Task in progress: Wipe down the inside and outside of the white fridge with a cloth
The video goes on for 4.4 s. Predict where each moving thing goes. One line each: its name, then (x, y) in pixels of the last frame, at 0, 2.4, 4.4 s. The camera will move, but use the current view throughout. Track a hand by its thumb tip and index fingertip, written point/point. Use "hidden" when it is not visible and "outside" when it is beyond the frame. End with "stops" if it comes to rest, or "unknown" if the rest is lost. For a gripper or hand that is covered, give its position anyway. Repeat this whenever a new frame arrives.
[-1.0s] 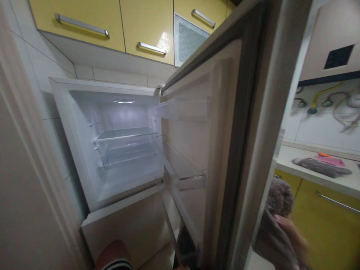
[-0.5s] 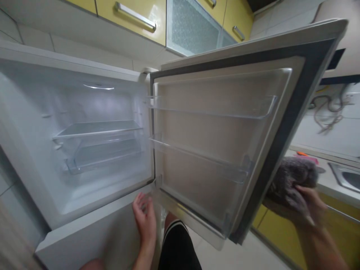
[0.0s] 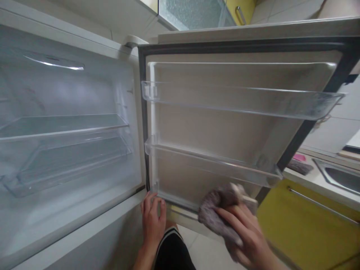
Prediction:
grey-purple cleaning cloth: (225, 212) (158, 206) (196, 222)
right hand: (226, 227)/(220, 213) (171, 219)/(162, 207) (271, 185)/(255, 180)

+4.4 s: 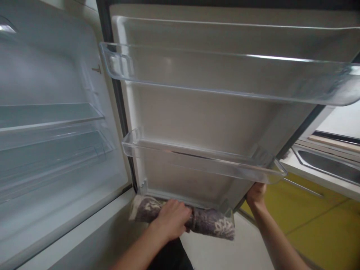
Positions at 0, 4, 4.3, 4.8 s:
grey-purple cleaning cloth: (188, 218) (206, 225) (161, 213) (156, 222)
white fridge door with clear bins: (211, 114) hidden (218, 119) hidden
left hand: (187, 227)/(189, 220) (194, 234)/(198, 217) (166, 205)/(156, 194) (161, 203)/(166, 198)

